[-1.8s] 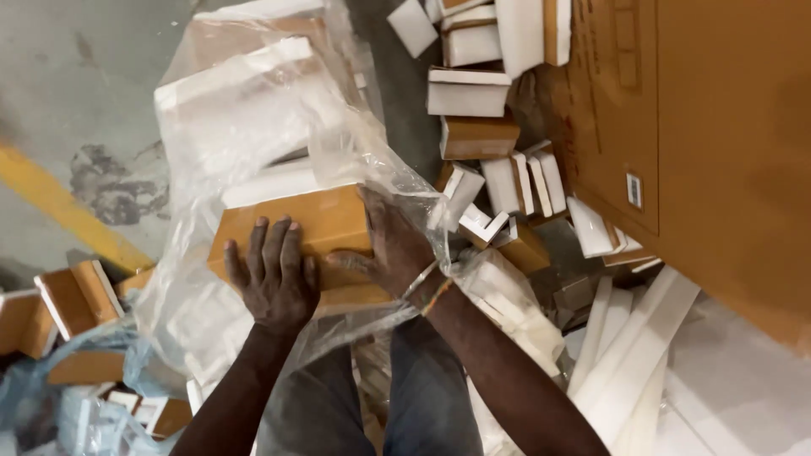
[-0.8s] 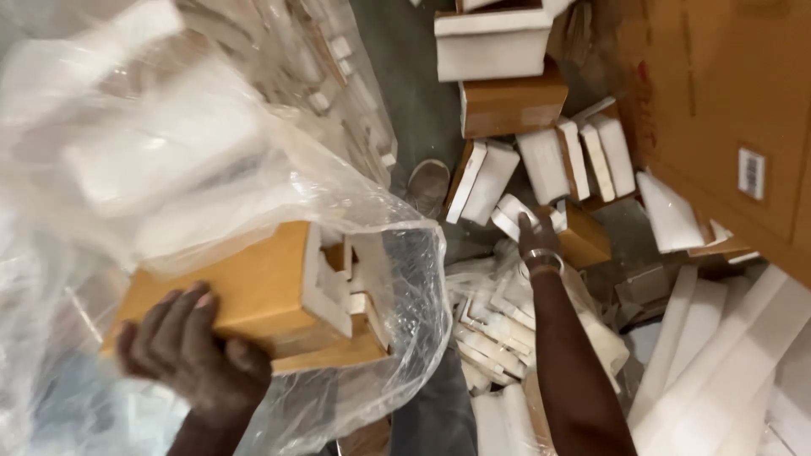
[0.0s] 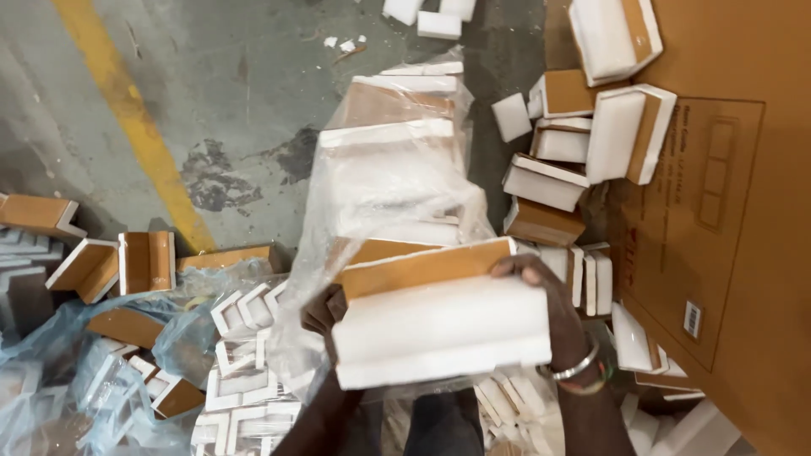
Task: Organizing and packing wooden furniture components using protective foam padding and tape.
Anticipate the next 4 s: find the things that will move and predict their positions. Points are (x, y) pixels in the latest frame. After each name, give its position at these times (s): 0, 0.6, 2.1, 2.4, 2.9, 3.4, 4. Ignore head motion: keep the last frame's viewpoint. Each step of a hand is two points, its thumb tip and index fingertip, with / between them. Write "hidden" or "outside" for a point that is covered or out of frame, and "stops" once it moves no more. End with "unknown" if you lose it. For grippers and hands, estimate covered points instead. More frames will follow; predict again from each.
clear plastic bag of corner protectors: (393, 196) (393, 196) (404, 227) (414, 230) stops
cardboard and foam corner protector: (367, 253) (369, 270) (384, 302) stops
cardboard and foam corner protector: (441, 317) (425, 262) (420, 218) (420, 222) (421, 226) (404, 221) (415, 220)
left hand: (400, 301)/(364, 278) (395, 305)/(361, 261) (342, 182)/(335, 182) (366, 170)/(356, 163) (358, 186)/(362, 169) (475, 287)/(438, 209) (462, 277)/(451, 199)
right hand: (491, 345)/(516, 277) (462, 342)/(499, 293) (352, 239)/(353, 223) (363, 264)/(373, 200) (363, 269)/(371, 196) (477, 185)/(490, 168) (541, 161)/(544, 156)

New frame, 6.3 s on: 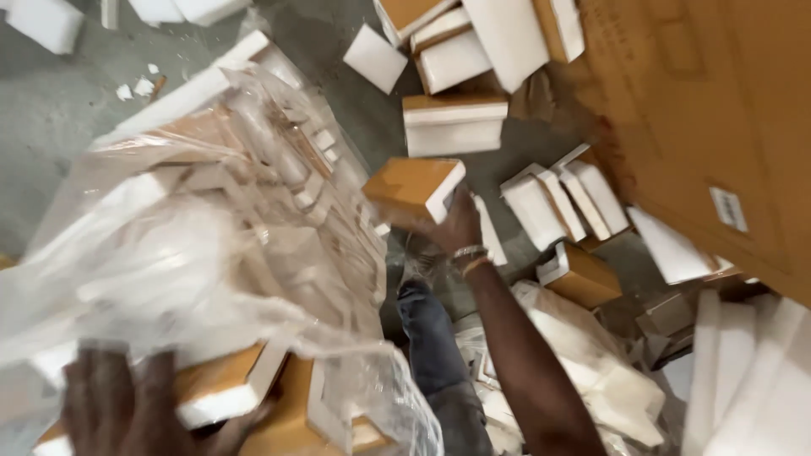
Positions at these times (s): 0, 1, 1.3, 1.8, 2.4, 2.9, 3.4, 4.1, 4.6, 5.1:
clear plastic bag of corner protectors: (215, 266) (215, 266) (226, 352) (211, 369) (163, 415) outside outside (110, 440) (178, 365) (182, 364)
cardboard and foam corner protector: (414, 190) outside outside outside outside outside outside (94, 407) (79, 394) (18, 401)
left hand: outside/(156, 388) outside outside outside/(51, 398) outside/(2, 439) outside outside (169, 382)/(126, 350) (147, 380)/(122, 387) (89, 397)/(79, 408)
right hand: (416, 221)/(449, 184) outside outside/(183, 421) outside/(105, 428) (148, 439)/(210, 350) (128, 412)/(231, 319) (131, 446)/(195, 357) (113, 380)/(102, 353) outside/(342, 371) outside

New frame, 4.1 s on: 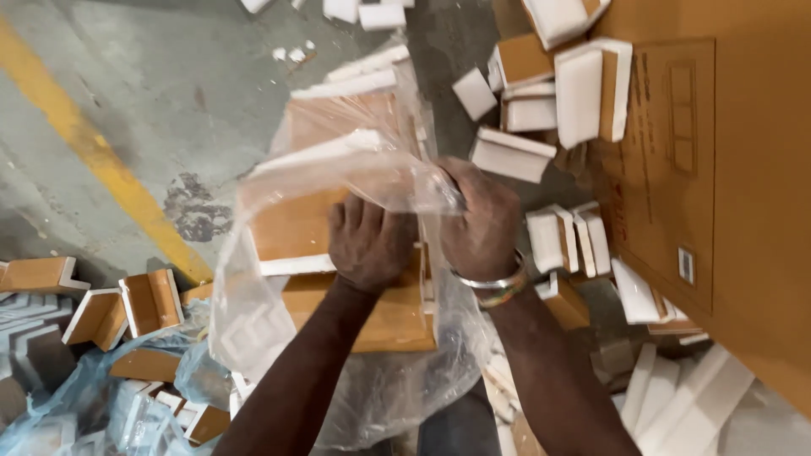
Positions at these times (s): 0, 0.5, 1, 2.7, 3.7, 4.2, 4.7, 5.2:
clear plastic bag of corner protectors: (348, 241) (333, 235) (319, 245) (317, 144) stops
cardboard and foam corner protector: (329, 222) (316, 217) (275, 218) hidden hidden (250, 154) stops
cardboard and foam corner protector: hidden (501, 233) (501, 233) (501, 233) (521, 214) (568, 290) (450, 412) outside
left hand: (411, 209)/(403, 176) (408, 199)/(398, 197) (382, 196)/(366, 203) unknown
right hand: (440, 176)/(439, 158) (446, 306)/(507, 239) (477, 394)/(484, 377) (534, 384)/(535, 373) (494, 233)/(503, 216) (566, 317)/(589, 299) outside outside

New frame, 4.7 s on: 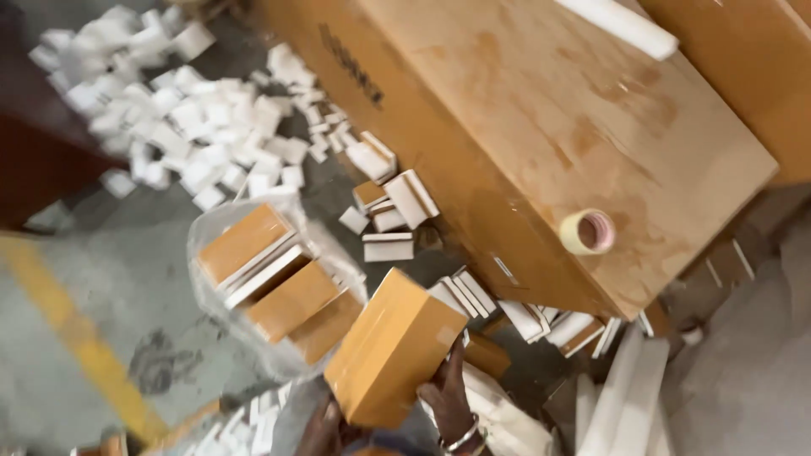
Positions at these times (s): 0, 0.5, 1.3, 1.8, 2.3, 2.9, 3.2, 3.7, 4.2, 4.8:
clear plastic bag of corner protectors: (279, 281) (279, 281) (279, 281) (279, 281) (279, 281) (329, 293) (327, 290) (328, 285) (321, 293) (321, 286)
cardboard and foam corner protector: (394, 348) (305, 348) (306, 314) (351, 337) (396, 322) (330, 365) (343, 354) (360, 334) (332, 346) (322, 342)
left hand: (334, 429)/(338, 403) (263, 384)/(227, 345) (250, 359)/(207, 311) (323, 401)/(281, 360) (338, 392)/(299, 391) (347, 402)/(357, 399) (337, 397)/(348, 393) (355, 382)/(360, 381) (356, 369)/(369, 369) (385, 347)/(385, 355)
right hand: (423, 390)/(455, 326) (428, 332)/(448, 286) (325, 312)/(346, 245) (351, 288)/(360, 294) (381, 306)/(378, 296) (326, 342)/(307, 336) (336, 337)/(315, 329) (350, 322)/(338, 315) (333, 332)/(318, 315) (321, 327)/(304, 309)

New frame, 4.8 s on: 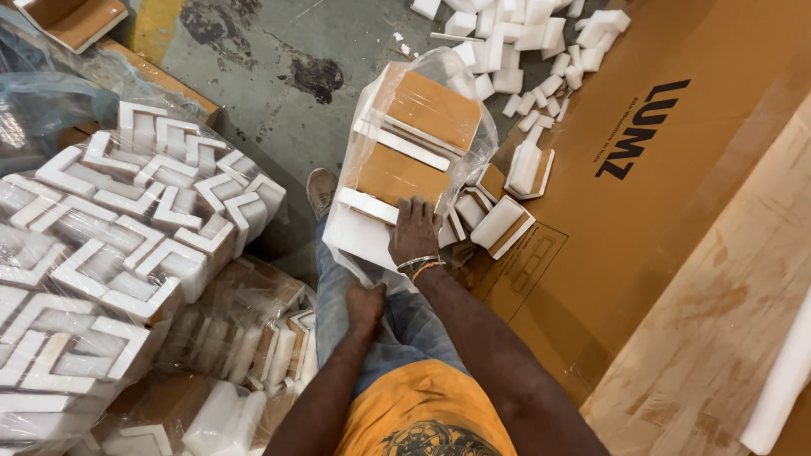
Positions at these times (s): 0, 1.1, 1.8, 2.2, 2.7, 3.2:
clear plastic bag of corner protectors: (405, 171) (398, 170) (414, 173) (414, 174) (428, 166) (428, 166)
cardboard and foam corner protector: (370, 228) (361, 235) (383, 241) (380, 238) (358, 225) (406, 246)
left hand: (383, 284)/(373, 283) (398, 290)/(403, 300) (348, 287)/(340, 294) (348, 287)/(342, 297) (396, 265)/(412, 208) (378, 270)/(423, 217)
right hand: (389, 227)/(401, 202) (376, 234)/(392, 202) (379, 239)/(385, 207) (377, 233)/(385, 205) (376, 224)/(381, 205) (383, 273)/(406, 300)

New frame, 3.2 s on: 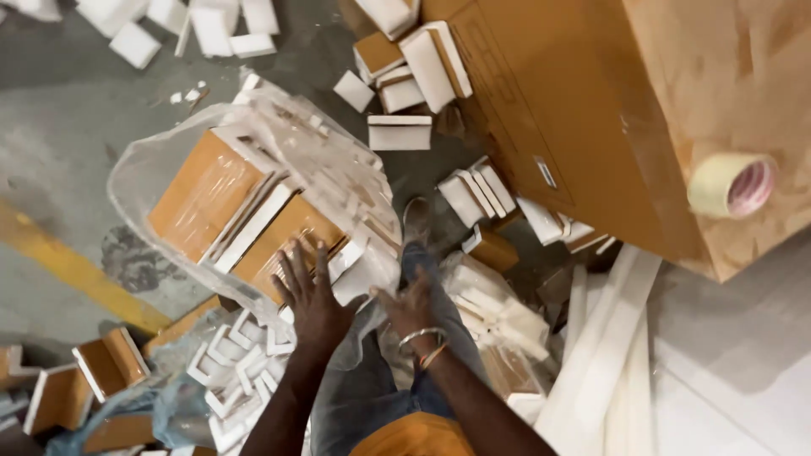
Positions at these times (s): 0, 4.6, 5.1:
cardboard and foam corner protector: (348, 266) (344, 232) (344, 232)
nested foam and cardboard corner protectors: (476, 194) (319, 290) (357, 347)
left hand: (366, 300)/(318, 244) (368, 249)/(334, 241) (368, 328)/(371, 282)

